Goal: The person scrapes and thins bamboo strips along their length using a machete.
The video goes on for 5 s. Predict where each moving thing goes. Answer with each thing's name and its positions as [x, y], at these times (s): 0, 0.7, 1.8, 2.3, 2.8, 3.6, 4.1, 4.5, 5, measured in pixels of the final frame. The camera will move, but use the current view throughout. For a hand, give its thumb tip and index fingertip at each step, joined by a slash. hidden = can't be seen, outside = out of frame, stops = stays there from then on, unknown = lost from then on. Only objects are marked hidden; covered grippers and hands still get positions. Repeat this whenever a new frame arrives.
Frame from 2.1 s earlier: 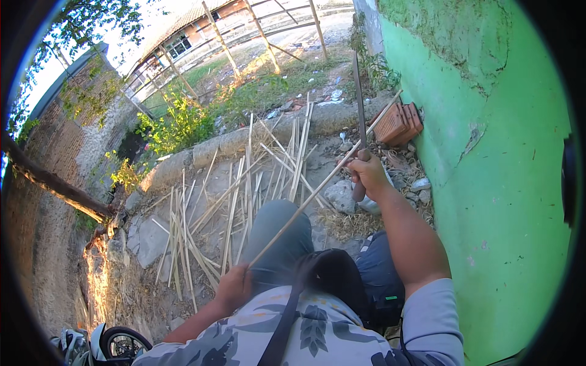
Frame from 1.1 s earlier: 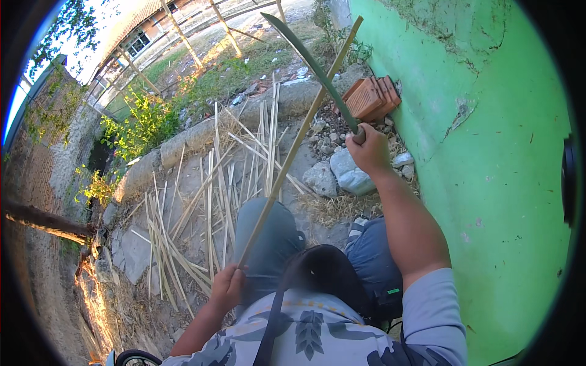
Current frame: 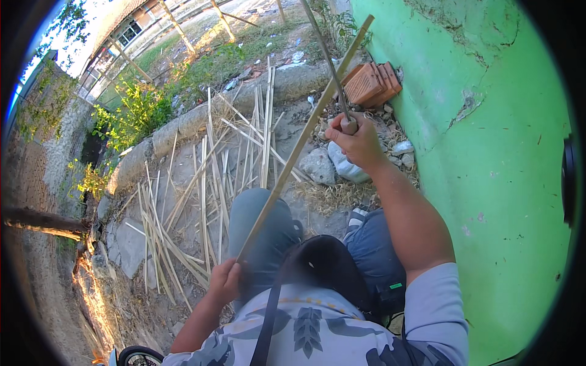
machete: [331, 62] [336, 61] [264, 173] [259, 187] [256, 181] [261, 167] [261, 177] [263, 177] [273, 143]
long bamboo strip: [304, 137] [295, 138] [270, 180] [280, 178] [295, 193] [295, 184] stops
left hand: [237, 265]/[245, 264] [233, 266]/[242, 268] [228, 287]/[233, 301] [231, 288]/[233, 302] [238, 288]/[236, 298] stops
right hand: [328, 132]/[334, 130] [333, 125]/[340, 122] [325, 174]/[330, 170] [317, 184]/[321, 179] [316, 185]/[320, 182] [316, 180]/[325, 174] [318, 180]/[329, 173] [321, 178]/[329, 171] [329, 168]/[335, 157]

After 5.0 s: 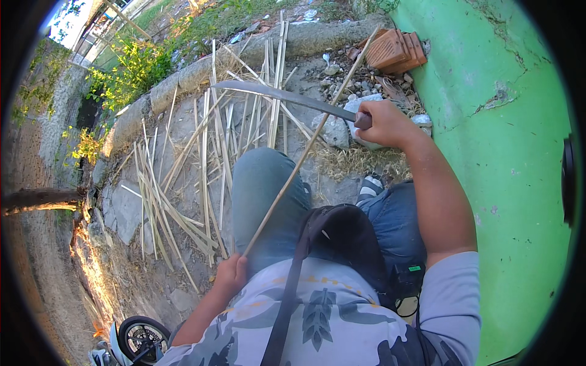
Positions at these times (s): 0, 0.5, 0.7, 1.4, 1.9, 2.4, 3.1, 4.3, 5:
machete: [295, 97] [288, 127] [322, 74] [289, 115] [281, 139] [282, 133] [275, 139] [279, 135] [291, 109]
long bamboo strip: [312, 141] [318, 138] [315, 144] [312, 140] [305, 140] [306, 143] stops
right hand: [357, 132]/[363, 121] [362, 131]/[369, 122] [375, 115]/[379, 112] [360, 134]/[363, 129] [355, 139]/[360, 133] [356, 140]/[358, 135] [350, 140]/[352, 136] [352, 132]/[354, 128] [357, 128]/[359, 125]

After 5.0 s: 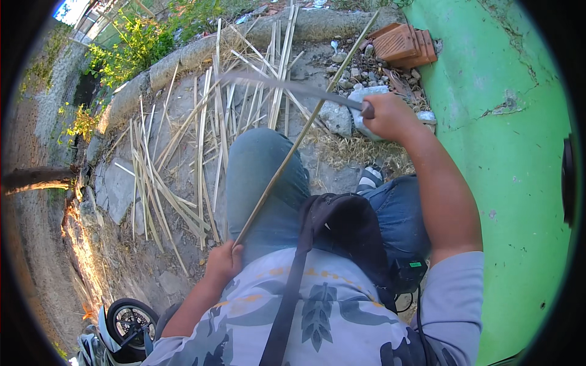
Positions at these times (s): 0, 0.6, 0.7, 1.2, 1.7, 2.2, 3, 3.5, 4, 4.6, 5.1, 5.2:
machete: [299, 89] [304, 95] [318, 70] [325, 65] [319, 65] [314, 73] [348, 43] [309, 77] [291, 99] [320, 76] [332, 63] [322, 64]
long bamboo strip: [307, 127] [313, 133] [313, 133] [312, 132] [313, 129] [314, 131] [318, 133] [313, 131] [308, 132] [317, 133] stops
right hand: [366, 114]/[368, 112] [374, 114]/[376, 111] [380, 111]/[380, 107] [382, 108]/[384, 106] [381, 107]/[382, 103] [383, 105]/[383, 103] [392, 100]/[393, 95] [375, 117]/[376, 113] [365, 116]/[367, 118] [381, 111]/[381, 110] stops

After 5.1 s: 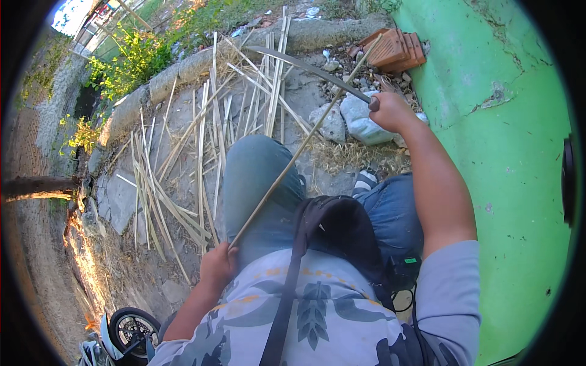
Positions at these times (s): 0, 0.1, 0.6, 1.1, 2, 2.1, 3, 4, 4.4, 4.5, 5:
machete: [319, 71] [309, 73] [308, 76] [305, 86] [322, 65] [309, 76] [297, 90] [297, 84] [319, 68] [303, 78] [311, 69]

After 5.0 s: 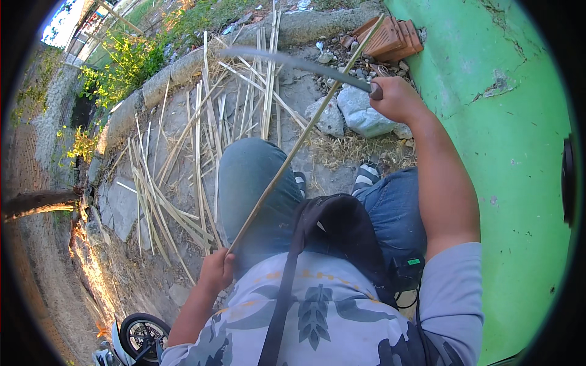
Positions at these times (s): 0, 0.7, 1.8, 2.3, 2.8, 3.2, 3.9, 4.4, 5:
machete: [306, 65] [308, 79] [316, 59] [325, 55] [356, 45] [382, 52] [351, 49] [393, 42] [404, 41]
long bamboo strip: [305, 135] [298, 152] [301, 148] [306, 147] [311, 150] [315, 154] [282, 140] [270, 125] [288, 108]
left hand: [232, 255]/[230, 258] [230, 272]/[228, 278] [230, 269]/[227, 274] [228, 267]/[225, 272] [225, 265]/[221, 270] [223, 259]/[219, 265] [182, 247]/[177, 253] [176, 260]/[173, 267] [217, 236]/[221, 246]
right hand: [374, 100]/[375, 94] [372, 107]/[372, 107] [379, 97]/[378, 95] [383, 94]/[383, 90] [400, 97]/[400, 91] [414, 99]/[414, 91] [404, 94]/[405, 84] [411, 92]/[413, 88] [403, 85]/[406, 83]

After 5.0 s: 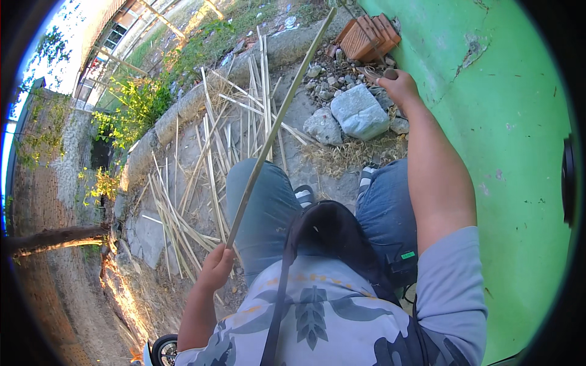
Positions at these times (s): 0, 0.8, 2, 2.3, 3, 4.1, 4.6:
machete: [368, 37] [252, 137] [249, 135] [246, 122] [256, 118] [254, 127] [261, 128]
long bamboo strip: [275, 128] [272, 124] [264, 139] [262, 137] [275, 130] [279, 127] [282, 133]
left hand: [227, 250]/[233, 259] [252, 200]/[256, 211] [255, 198]/[259, 209] [256, 200]/[258, 210] [260, 200]/[260, 205] [242, 229]/[242, 229] [246, 243]/[244, 242]
right hand: [378, 80]/[382, 77] [323, 125]/[324, 118] [320, 121]/[319, 119] [318, 123]/[317, 120] [323, 114]/[323, 113] [325, 112]/[327, 110] [328, 122]/[327, 118]

